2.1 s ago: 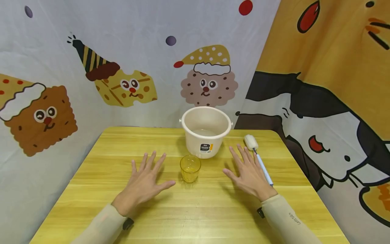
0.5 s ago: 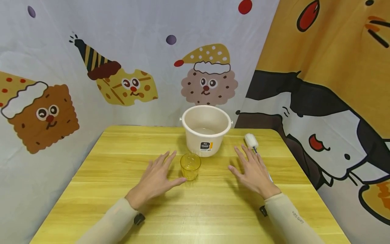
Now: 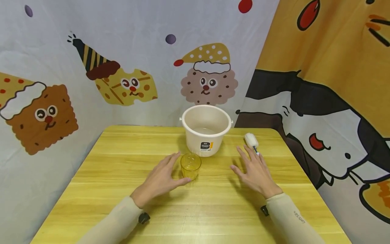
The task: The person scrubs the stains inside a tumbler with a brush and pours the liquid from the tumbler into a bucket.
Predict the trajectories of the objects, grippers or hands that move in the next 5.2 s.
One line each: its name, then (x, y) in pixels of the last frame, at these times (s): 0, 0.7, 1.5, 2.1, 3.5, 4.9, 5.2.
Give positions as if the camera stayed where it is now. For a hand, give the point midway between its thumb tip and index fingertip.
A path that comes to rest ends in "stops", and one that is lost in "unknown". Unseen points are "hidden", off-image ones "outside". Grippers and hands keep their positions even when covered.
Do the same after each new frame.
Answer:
white sponge brush with blue handle: (257, 153) (257, 153) (257, 153) (257, 153) (257, 153) (250, 146) (250, 147)
right hand: (236, 157) (237, 155) (240, 154) (240, 153) (244, 152) (253, 153) (253, 152)

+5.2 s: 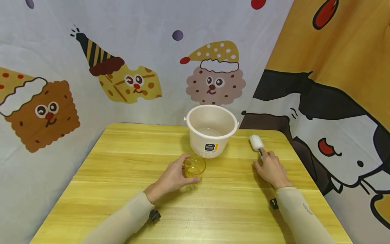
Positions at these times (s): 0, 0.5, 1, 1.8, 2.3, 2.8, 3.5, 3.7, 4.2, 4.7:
white sponge brush with blue handle: (263, 154) (263, 155) (263, 157) (263, 157) (265, 156) (265, 156) (265, 158) (264, 159) stops
right hand: (260, 155) (260, 156) (263, 159) (264, 160) (268, 160) (267, 159) (266, 160) (264, 160) stops

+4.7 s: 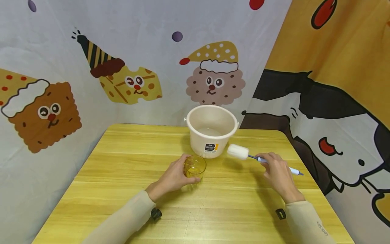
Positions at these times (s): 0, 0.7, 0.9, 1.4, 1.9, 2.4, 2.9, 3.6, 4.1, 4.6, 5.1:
white sponge brush with blue handle: (264, 161) (259, 159) (258, 160) (252, 157) (240, 155) (232, 154) (228, 153) (221, 151) (213, 151) (210, 152) (208, 153)
right hand: (262, 161) (257, 159) (256, 160) (249, 155) (240, 155) (230, 156) (226, 155) (224, 153) (214, 154) (212, 154) (208, 155)

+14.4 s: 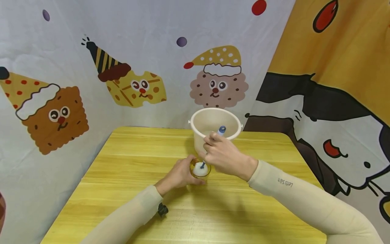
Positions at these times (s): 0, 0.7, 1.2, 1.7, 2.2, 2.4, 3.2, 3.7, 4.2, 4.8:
white sponge brush with blue handle: (209, 152) (206, 151) (208, 149) (208, 149) (211, 149) (211, 149) (212, 151) (210, 151) (215, 154) (217, 156)

